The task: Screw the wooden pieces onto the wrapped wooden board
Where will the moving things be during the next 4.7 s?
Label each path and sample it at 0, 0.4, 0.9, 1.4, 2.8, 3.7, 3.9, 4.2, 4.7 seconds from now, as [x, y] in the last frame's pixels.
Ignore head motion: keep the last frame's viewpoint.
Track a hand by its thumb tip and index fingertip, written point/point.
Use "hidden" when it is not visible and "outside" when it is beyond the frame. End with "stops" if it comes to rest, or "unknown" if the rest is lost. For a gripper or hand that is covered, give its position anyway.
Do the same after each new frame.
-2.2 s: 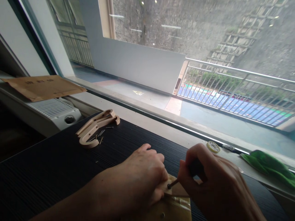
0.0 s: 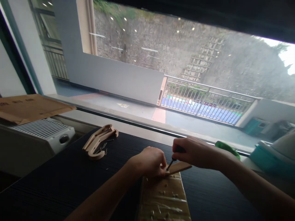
left hand: [164, 172]/[159, 175] [157, 172]/[157, 173] [160, 174]/[158, 173] [162, 170]/[158, 174] [163, 172]/[159, 175] stops
right hand: [174, 155]/[176, 156] [174, 158]/[174, 162] [176, 155]/[174, 159] [177, 157]/[175, 161] [180, 161]/[175, 161] [175, 158]/[174, 160] [178, 161]/[174, 161] [177, 159]/[175, 161] [178, 157]/[175, 161]

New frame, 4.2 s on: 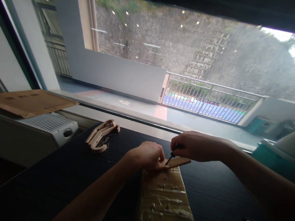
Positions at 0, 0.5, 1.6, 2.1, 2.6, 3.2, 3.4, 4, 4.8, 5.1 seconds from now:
right hand: [177, 153]/[175, 155] [178, 152]/[175, 155] [177, 152]/[174, 155] [179, 152]/[174, 154] [177, 152]/[172, 153] [176, 153]/[172, 154] [173, 150]/[172, 154] stops

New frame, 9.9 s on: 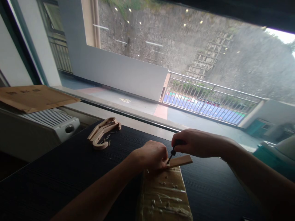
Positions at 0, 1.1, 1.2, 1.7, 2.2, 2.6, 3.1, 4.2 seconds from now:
black-handled screwdriver: [174, 151] [179, 153] [178, 152] [175, 155] [190, 171] [189, 174] [186, 176] [184, 181]
small dark screw: [168, 163] [168, 164] [168, 164] [168, 164] [179, 186] [178, 188] stops
left hand: [165, 164]/[161, 168] [164, 163]/[160, 166] [164, 163]/[160, 167] [166, 162]/[161, 167] [174, 185]/[169, 194] [175, 190]/[169, 195] [174, 189]/[168, 195] [174, 188]/[168, 193]
right hand: [176, 149]/[174, 152] [181, 147]/[181, 151] [180, 147]/[180, 151] [179, 149]/[178, 153] [192, 164]/[190, 166] [192, 166]/[192, 172] [189, 168]/[191, 175] [188, 172]/[191, 180]

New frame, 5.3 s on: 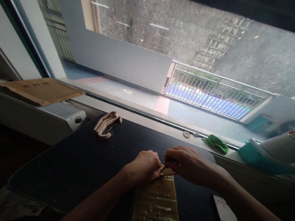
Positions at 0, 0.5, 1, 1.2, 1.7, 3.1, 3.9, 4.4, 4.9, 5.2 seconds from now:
right hand: [170, 162]/[171, 167] [169, 163]/[169, 165] [169, 161]/[170, 165] [171, 161]/[169, 166] [174, 163]/[169, 166] [171, 161]/[171, 165] [172, 160]/[170, 164] [169, 157]/[169, 163] [172, 159]/[169, 167] [173, 161]/[170, 169]

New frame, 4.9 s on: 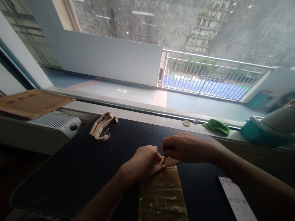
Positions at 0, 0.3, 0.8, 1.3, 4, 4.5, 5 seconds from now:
left hand: [161, 163]/[154, 169] [160, 165]/[154, 170] [159, 165]/[153, 169] [161, 165]/[156, 170] [161, 166]/[161, 169] [162, 167]/[159, 171] [162, 166]/[159, 170]
right hand: [169, 151]/[167, 159] [171, 152]/[168, 161] [172, 153]/[170, 154] [174, 152]/[173, 157] unknown

